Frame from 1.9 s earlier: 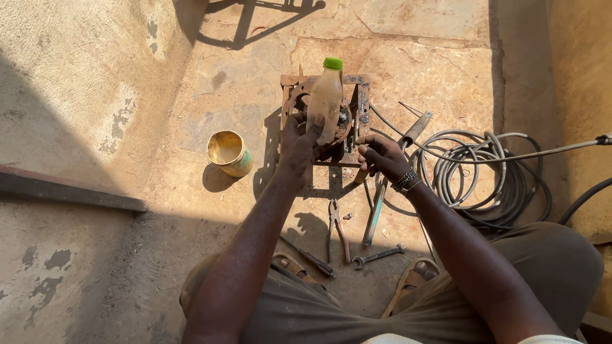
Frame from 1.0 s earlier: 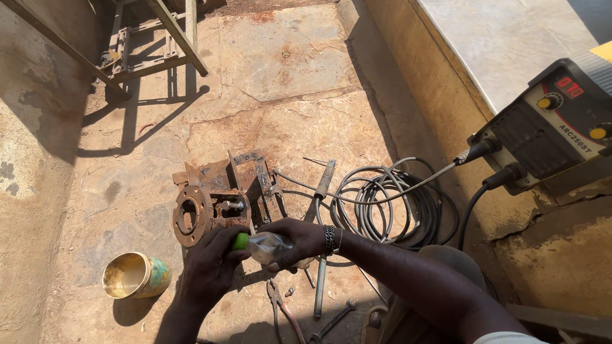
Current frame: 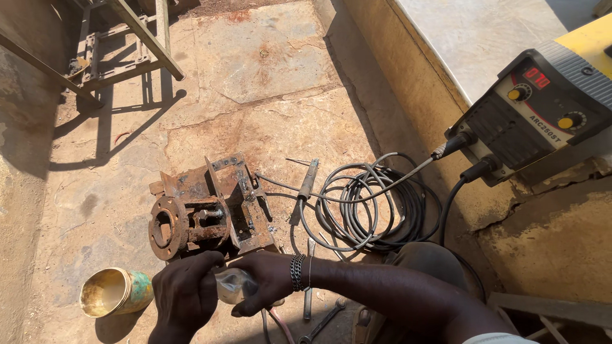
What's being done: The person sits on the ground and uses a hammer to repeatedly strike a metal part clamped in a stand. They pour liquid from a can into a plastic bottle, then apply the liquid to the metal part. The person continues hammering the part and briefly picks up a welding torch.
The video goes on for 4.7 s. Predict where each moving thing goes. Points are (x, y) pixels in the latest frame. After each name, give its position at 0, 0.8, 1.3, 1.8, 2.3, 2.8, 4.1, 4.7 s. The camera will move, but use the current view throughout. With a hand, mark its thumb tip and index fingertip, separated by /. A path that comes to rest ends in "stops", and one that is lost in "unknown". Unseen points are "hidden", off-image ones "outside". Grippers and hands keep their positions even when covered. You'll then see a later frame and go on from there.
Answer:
clear plastic bottle: (234, 285) (247, 255) (255, 238) (253, 236) (267, 215) (263, 205) (235, 242) (236, 247)
green bottle cap: hidden hidden (222, 238) (168, 249) hidden hidden hidden hidden
yellow and green can: (115, 292) (115, 292) (115, 292) (115, 292) (115, 292) (112, 292) (149, 231) (151, 232)
left hand: (210, 271)/(217, 257) (221, 240)/(218, 253) (224, 244)/(221, 226) (152, 237)/(178, 257) (87, 324)/(94, 328) (100, 305)/(91, 299) (117, 229)/(104, 209) (130, 225)/(115, 207)
right hand: (238, 317)/(226, 284) (252, 273)/(248, 234) (253, 263)/(253, 225) (255, 251)/(256, 221) (260, 241)/(268, 205) (260, 227)/(264, 194) (237, 262)/(227, 225) (237, 264)/(228, 227)

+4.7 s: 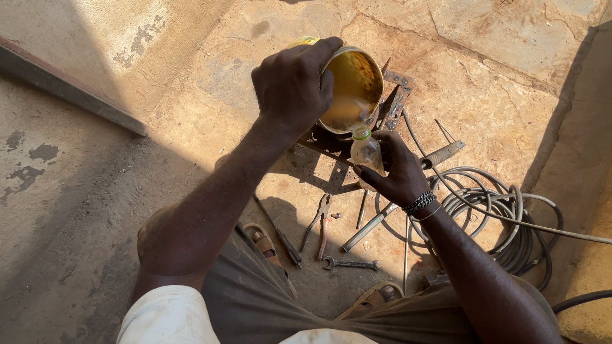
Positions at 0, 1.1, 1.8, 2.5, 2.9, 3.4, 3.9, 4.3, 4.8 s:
clear plastic bottle: (366, 156) (366, 161) (365, 161) (365, 160) (366, 161) (365, 160) (364, 160) (365, 156) (382, 150)
yellow and green can: (344, 86) (348, 82) (346, 77) (346, 76) (346, 76) (346, 75) (347, 80) (354, 90) (248, 73)
left hand: (329, 67)/(337, 41) (335, 63)/(346, 35) (334, 60)/(346, 34) (333, 58)/(346, 29) (334, 58)/(346, 29) (335, 60)/(349, 29) (338, 63)/(350, 34) (329, 61)/(336, 34) (237, 78)/(220, 69)
right hand: (357, 169)/(373, 135) (356, 172)/(373, 138) (355, 172)/(372, 139) (355, 171)/(371, 139) (355, 170)/(372, 141) (354, 169)/(372, 139) (354, 170)/(371, 140) (354, 168)/(371, 137) (374, 164)/(390, 132)

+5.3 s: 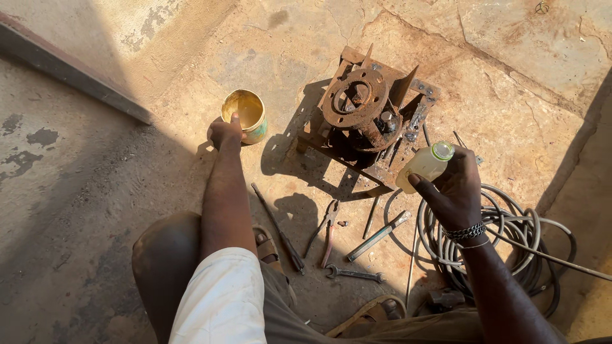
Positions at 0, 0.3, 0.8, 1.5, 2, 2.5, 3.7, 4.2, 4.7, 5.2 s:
clear plastic bottle: (425, 166) (422, 163) (403, 171) (400, 174) (396, 178) (397, 183) (400, 178) (398, 178) (415, 179) (414, 183)
green bottle cap: hidden hidden (367, 126) (399, 151) (406, 156) (392, 161) (396, 159) (403, 156) (410, 152) (409, 155)
left hand: (236, 111)/(218, 125) (256, 71)/(239, 56) (372, 134)/(389, 121) (401, 168)/(416, 141) (414, 171)/(414, 148) (412, 171)/(385, 156) (404, 169)/(387, 156) (410, 161)/(386, 157) (426, 162)/(396, 150) (418, 167)/(408, 157)
right hand: (415, 178)/(438, 152) (408, 176)/(432, 147) (387, 185)/(414, 151) (384, 186)/(409, 154) (379, 189)/(403, 155) (376, 192)/(399, 160) (382, 190)/(402, 154) (380, 192)/(399, 156) (393, 187)/(419, 151) (400, 198)/(415, 153)

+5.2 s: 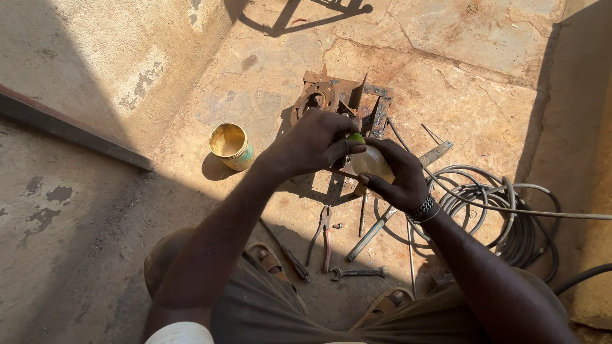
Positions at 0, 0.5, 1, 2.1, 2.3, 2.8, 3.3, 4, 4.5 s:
clear plastic bottle: (370, 164) (379, 168) (423, 122) (302, 96) (291, 87) (305, 75) (319, 89) (319, 94) (322, 94)
green bottle cap: (356, 140) (366, 147) (373, 108) (339, 108) (325, 107) (328, 100) hidden hidden hidden
steel chisel with teal paint: (371, 234) (371, 234) (371, 234) (369, 237) (374, 231) (384, 206) (394, 122) (370, 141) (374, 137)
left hand: (364, 148)/(357, 142) (384, 160)/(360, 144) (358, 130)/(349, 94) (325, 110)/(293, 74) (319, 100)/(283, 68) (329, 89)/(299, 61) (344, 105)/(315, 75) (344, 111)/(315, 79) (348, 109)/(317, 82)
right hand: (360, 179)/(366, 140) (371, 187)/(371, 143) (427, 138)/(430, 114) (371, 223)/(387, 221) (360, 230)/(386, 228) (375, 205)/(381, 207) (403, 147)/(407, 128) (380, 158)/(381, 141) (383, 151)/(395, 129)

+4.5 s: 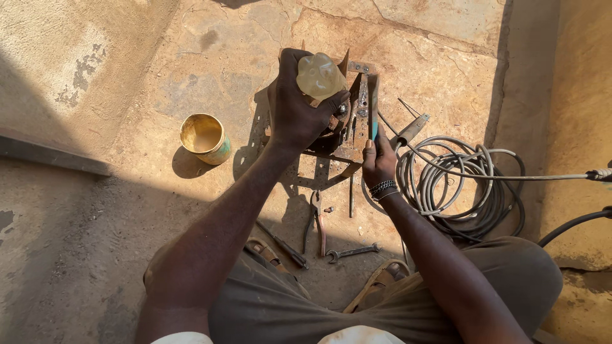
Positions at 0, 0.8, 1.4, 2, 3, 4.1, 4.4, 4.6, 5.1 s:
clear plastic bottle: (320, 77) (323, 76) (322, 76) (324, 83) (326, 86) (324, 82) (323, 81) (323, 81) (308, 64)
steel chisel with teal paint: (374, 119) (379, 118) (363, 122) (358, 123) (359, 120) (383, 127) (351, 127) (348, 127) (376, 105)
left hand: (349, 92)/(315, 64) (354, 92)/(316, 62) (352, 91)/(316, 63) (349, 94)/(316, 71) (349, 98)/(318, 74) (350, 95)/(316, 73) (349, 90)/(315, 68) (349, 89)/(315, 67) (338, 73)/(297, 55)
right hand: (375, 132)/(386, 107) (365, 122)/(358, 123) (369, 122)/(359, 130) (356, 128)/(350, 136) (357, 123)/(349, 132) (370, 122)/(357, 130) (367, 126)/(354, 135) (351, 122)/(348, 132) (386, 120)/(380, 96)

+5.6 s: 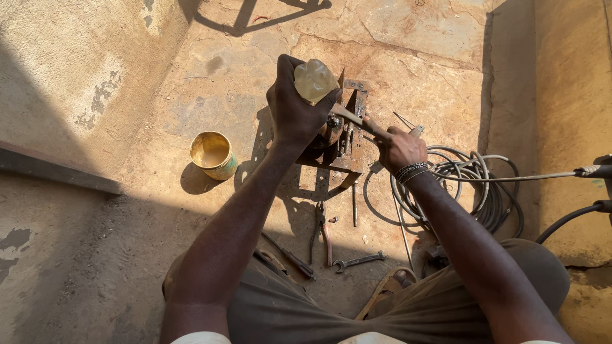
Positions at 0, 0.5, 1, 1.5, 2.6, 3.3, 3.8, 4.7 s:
clear plastic bottle: (315, 81) (314, 81) (316, 83) (319, 89) (326, 93) stops
steel chisel with teal paint: (364, 124) (378, 114) (368, 123) (362, 129) (374, 111) (382, 114) (365, 130) (369, 123)
left hand: (341, 89)/(305, 73) (342, 89)/(304, 71) (342, 92)/(307, 74) (345, 96)/(311, 78) (349, 101)/(319, 82) (351, 106)/(319, 84) (346, 101)/(315, 82) (349, 101)/(316, 82)
right hand: (378, 139)/(369, 123) (382, 129)/(385, 106) (371, 140)/(366, 121) (388, 140)/(365, 124) (376, 128)/(386, 100) (381, 135)/(385, 111) (374, 147)/(368, 129) (371, 140)/(365, 126)

